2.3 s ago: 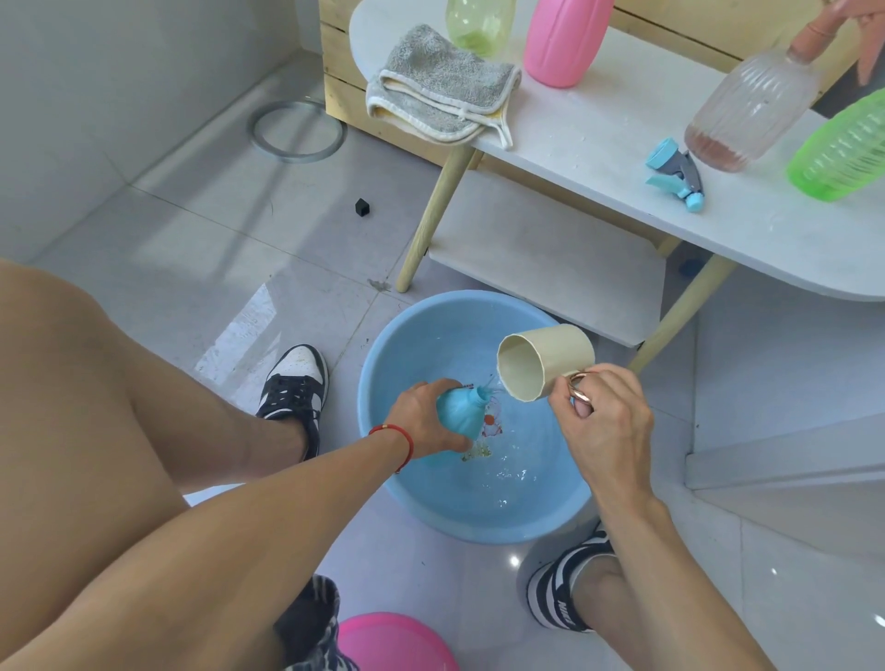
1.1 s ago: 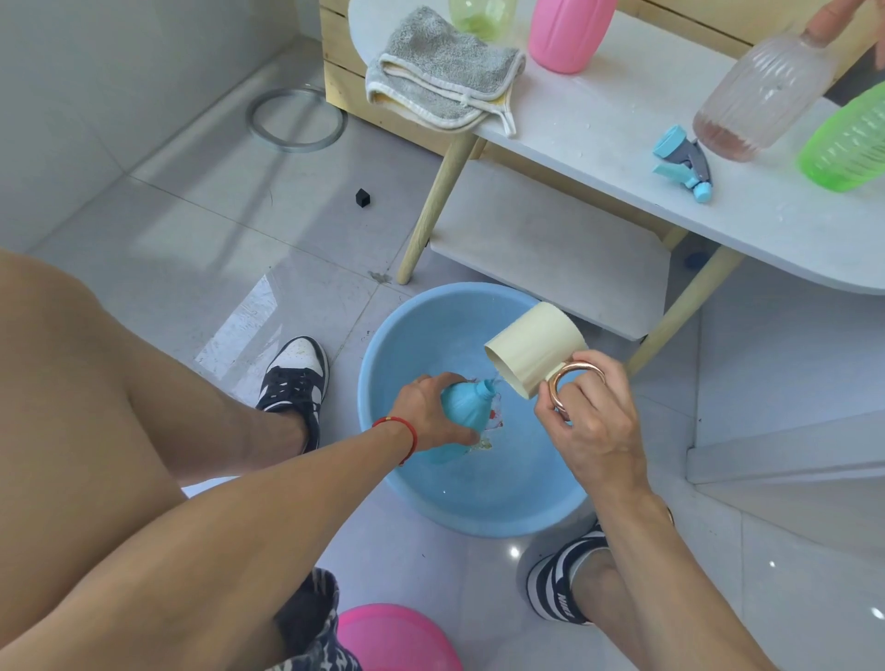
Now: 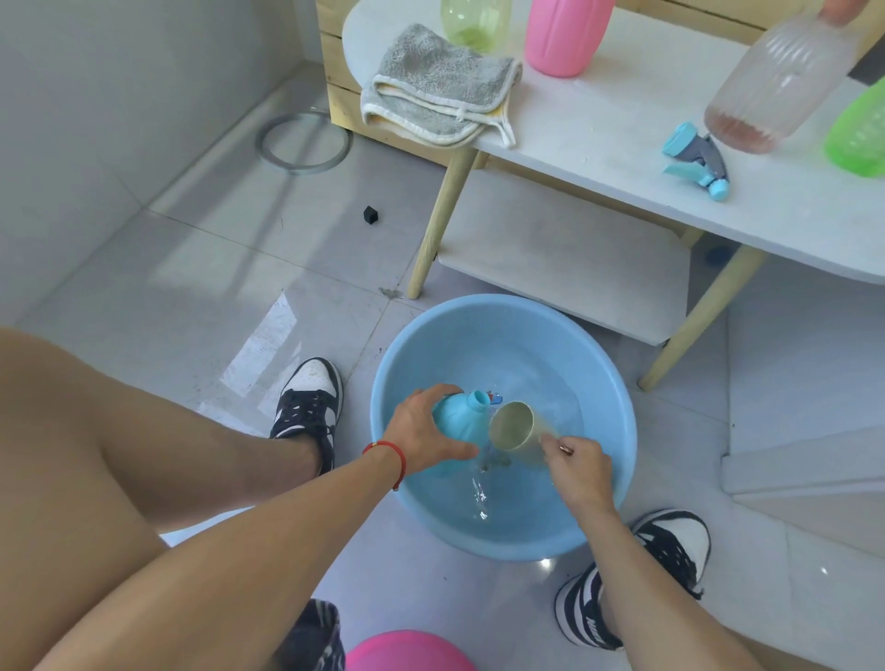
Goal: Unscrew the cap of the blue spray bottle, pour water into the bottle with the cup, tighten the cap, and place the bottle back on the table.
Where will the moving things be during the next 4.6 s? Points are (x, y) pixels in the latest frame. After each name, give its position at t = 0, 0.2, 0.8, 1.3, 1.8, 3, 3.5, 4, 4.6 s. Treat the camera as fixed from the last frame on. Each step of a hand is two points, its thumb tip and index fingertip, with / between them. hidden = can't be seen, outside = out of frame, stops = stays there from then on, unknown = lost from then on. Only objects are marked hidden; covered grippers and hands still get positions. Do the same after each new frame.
cream cup with metal ring handle: (521, 432) (528, 420) (561, 379) (549, 387) (565, 378) (561, 368) (550, 376) (541, 429) (533, 405)
left hand: (477, 449)/(463, 393) (476, 447)/(463, 391) (488, 449)/(478, 390) (486, 448)/(475, 387) (487, 452)/(476, 390) (490, 462)/(480, 400) (488, 457)/(476, 400) (479, 445)/(463, 394) (474, 449)/(462, 399)
right hand: (543, 439)/(565, 473) (561, 433)/(573, 465) (598, 402)/(633, 436) (583, 406)/(618, 436) (595, 398)/(624, 427) (596, 385)/(600, 421) (572, 393)/(586, 426) (546, 475)/(531, 486) (564, 416)/(575, 454)

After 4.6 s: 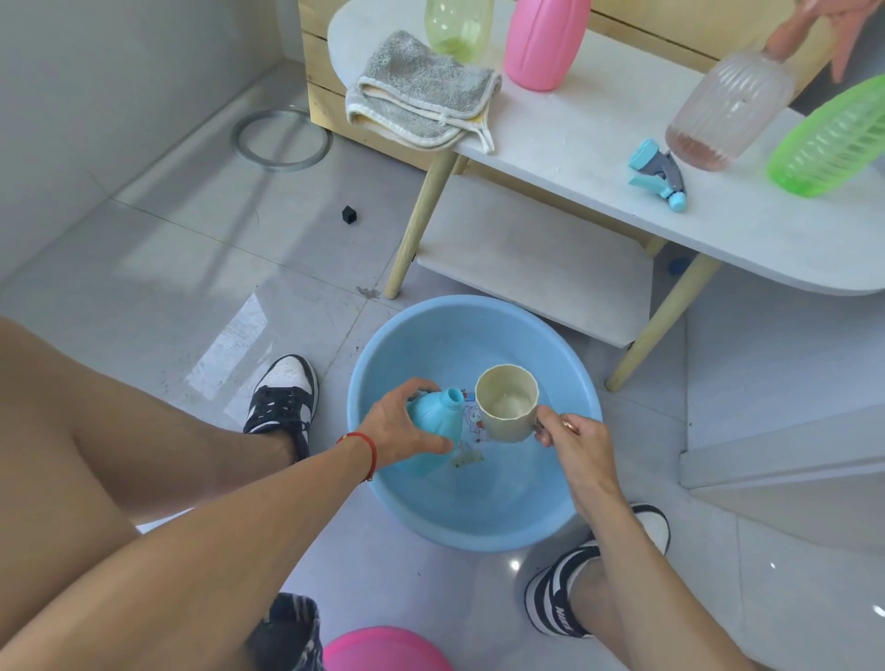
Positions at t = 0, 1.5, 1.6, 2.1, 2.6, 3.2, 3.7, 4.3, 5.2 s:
cream cup with metal ring handle: (507, 401) (522, 380) (524, 379) (531, 371) (528, 365) (518, 358) (539, 417) (498, 425) (514, 368)
left hand: (450, 444)/(439, 395) (461, 455)/(450, 399) (461, 456)/(450, 399) (463, 456)/(452, 401) (464, 458)/(453, 403) (468, 454)/(454, 401) (460, 448)/(446, 400) (450, 435)/(438, 389) (455, 438)/(442, 385)
right hand: (536, 412)/(546, 448) (549, 394)/(569, 418) (551, 392)/(567, 418) (559, 381)/(568, 412) (560, 374)/(563, 403) (551, 376)/(553, 405) (548, 419)/(548, 451) (528, 436)/(524, 457) (549, 376)/(571, 410)

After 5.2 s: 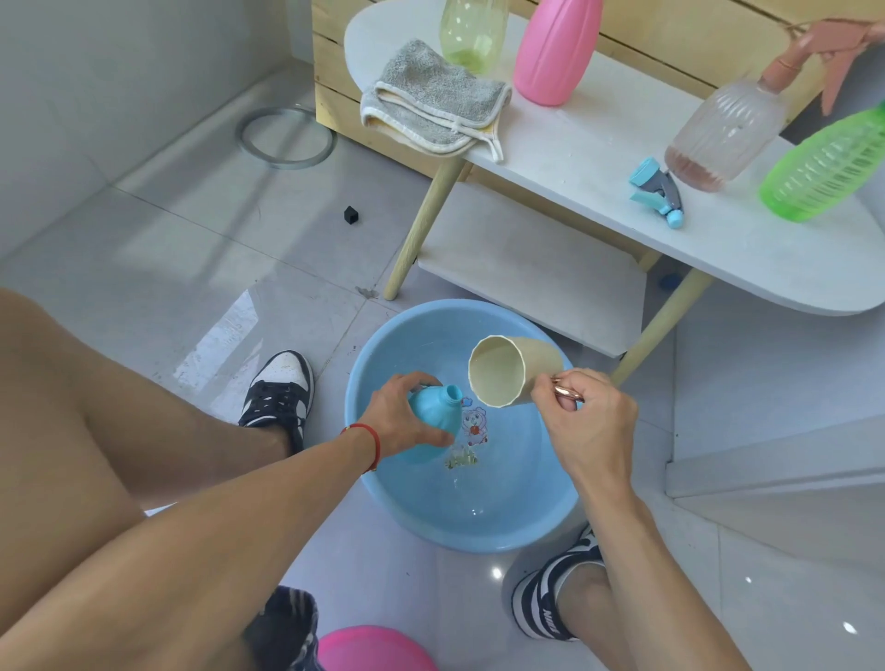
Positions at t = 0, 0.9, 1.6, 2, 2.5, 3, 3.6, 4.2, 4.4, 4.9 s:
cream cup with metal ring handle: (513, 371) (517, 362) (514, 358) (508, 355) (521, 396) (499, 449) (497, 393) (501, 390) stops
right hand: (547, 380)/(568, 414) (546, 373)/(561, 407) (540, 370)/(549, 400) (535, 370)/(544, 400) (529, 405)/(536, 433) (515, 452)/(523, 483) (536, 393)/(554, 418) stops

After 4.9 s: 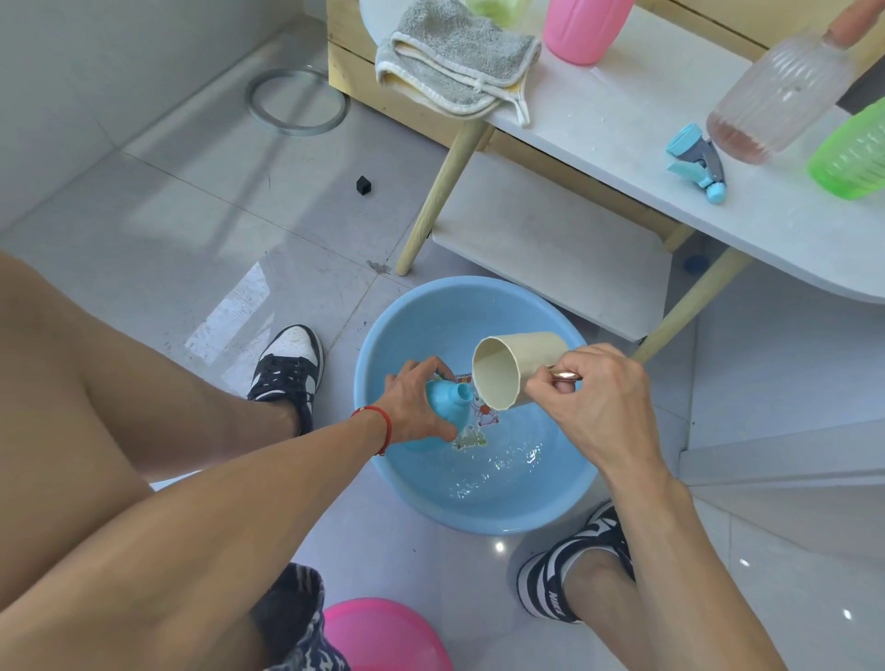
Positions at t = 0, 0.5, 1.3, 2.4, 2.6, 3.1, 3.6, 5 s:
blue spray bottle body: (448, 404) (447, 409) (471, 399) (642, 183) (627, 189) (568, 151) (535, 134) (551, 192)
blue and gray spray cap: (698, 162) (698, 162) (698, 162) (698, 162) (698, 162) (704, 153) (815, 110) (691, 113)
cream cup with metal ring handle: (519, 368) (540, 380) (584, 346) (843, 213) outside stops
left hand: (455, 433)/(451, 383) (478, 430)/(459, 387) (510, 404)/(492, 366) (712, 178)/(694, 137) (684, 181)/(676, 142) (629, 141)/(609, 101) (593, 125)/(574, 77) (602, 209)/(606, 149)
right hand: (547, 377)/(574, 404) (549, 389)/(557, 418) (631, 361)/(623, 391) outside (744, 145)/(750, 126) (699, 124)/(704, 129) (756, 113)/(786, 74) (700, 108)/(687, 162)

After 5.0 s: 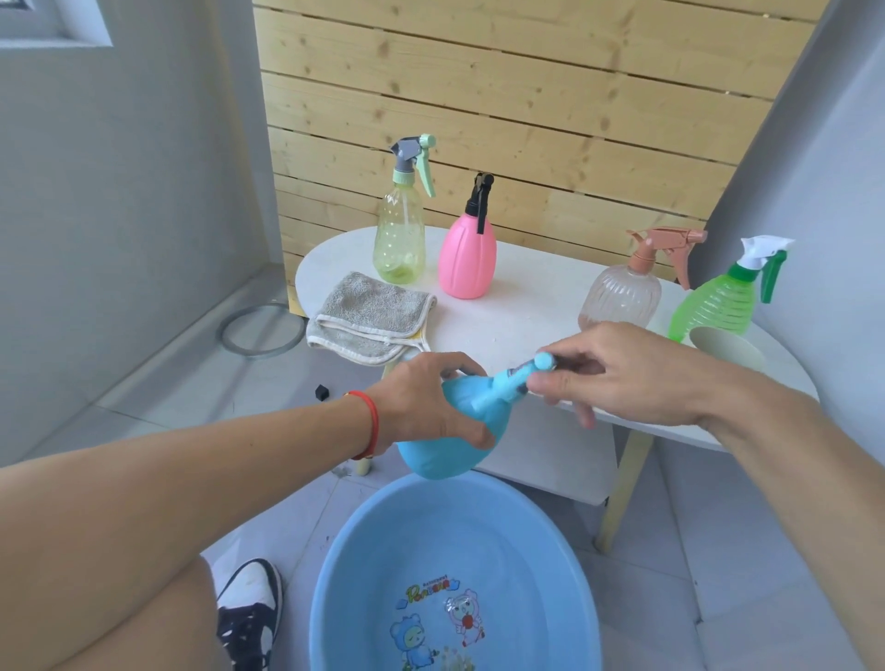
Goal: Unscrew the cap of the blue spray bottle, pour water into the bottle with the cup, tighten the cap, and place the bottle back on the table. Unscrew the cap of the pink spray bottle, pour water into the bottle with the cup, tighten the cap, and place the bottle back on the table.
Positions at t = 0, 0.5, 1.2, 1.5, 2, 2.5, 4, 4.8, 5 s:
blue spray bottle body: (451, 426) (450, 421) (457, 431) (471, 435) (505, 394) (546, 279) stops
blue and gray spray cap: (523, 376) (519, 358) (509, 369) (531, 369) (544, 290) (540, 198) (565, 209) stops
pink spray bottle body: (467, 259) (467, 259) (467, 259) (467, 259) (467, 259) (467, 259) (488, 264) (438, 395) (445, 396)
black spray cap: (480, 198) (480, 198) (480, 198) (480, 198) (480, 198) (480, 198) (543, 245) (521, 379) (522, 387)
left hand: (493, 436)/(487, 384) (489, 426)/(483, 369) (494, 441)/(489, 389) (508, 451)/(501, 398) (549, 382)/(527, 340) (584, 248)/(531, 232) (518, 294)/(490, 238) (456, 442)/(452, 366) (451, 441)/(451, 364)
right hand: (525, 376)/(539, 399) (520, 333)/(531, 346) (515, 355)/(515, 370) (513, 403)/(547, 402) (545, 332)/(566, 305) (632, 358)/(627, 348) (603, 294)/(582, 303) (503, 400)/(482, 364) (519, 357)/(521, 368)

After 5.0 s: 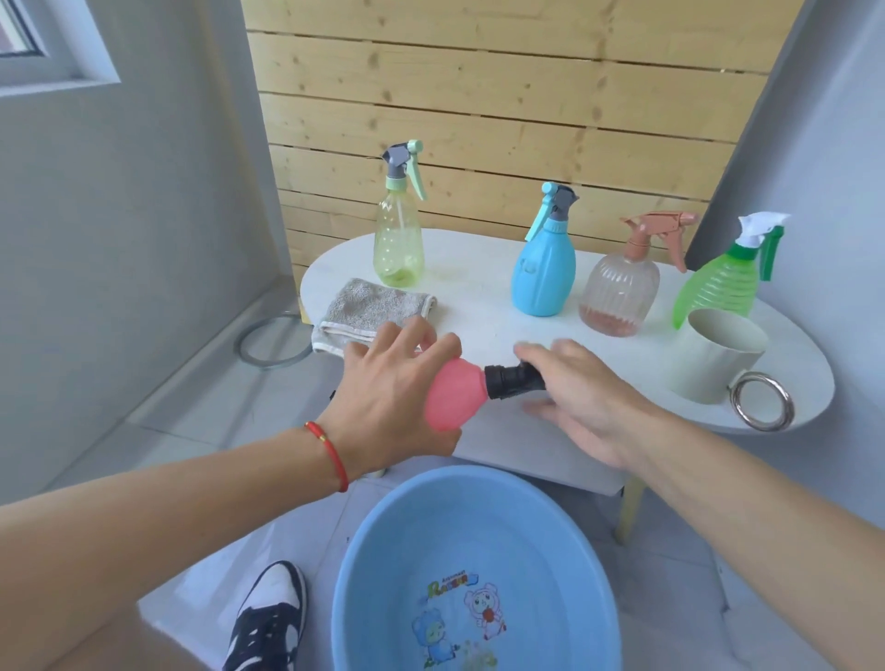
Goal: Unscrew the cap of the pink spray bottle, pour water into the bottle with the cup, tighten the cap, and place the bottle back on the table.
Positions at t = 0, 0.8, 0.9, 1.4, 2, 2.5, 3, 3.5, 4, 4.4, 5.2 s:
cream cup with metal ring handle: (714, 354) (714, 354) (714, 354) (714, 354) (709, 353) (657, 394) (520, 609) (492, 633) (504, 604) (504, 582) (502, 574)
pink spray bottle body: (442, 393) (407, 423) (394, 422) (402, 435) (456, 468) (458, 526) (413, 592) (418, 617) (412, 624) (420, 627) (430, 632)
black spray cap: (514, 379) (587, 333) (606, 326) (580, 353) (583, 361) stops
left hand: (450, 436)/(447, 361) (443, 428)/(419, 374) (429, 424)/(405, 374) (439, 438)/(416, 388) (485, 470)/(478, 423) (489, 526)/(470, 475) (430, 588)/(412, 536) (434, 622)/(420, 561) (430, 645)/(421, 580) (446, 645)/(432, 577) (452, 656)/(443, 583)
right hand: (513, 350)/(516, 361) (587, 340)/(577, 313) (612, 334)/(606, 307) (580, 350)/(593, 336) (765, 378)/(751, 410) (739, 426)/(739, 470) (540, 615)/(543, 649) (514, 647)/outside (532, 620)/(575, 669) (540, 608)/(578, 645) (532, 597)/(553, 639)

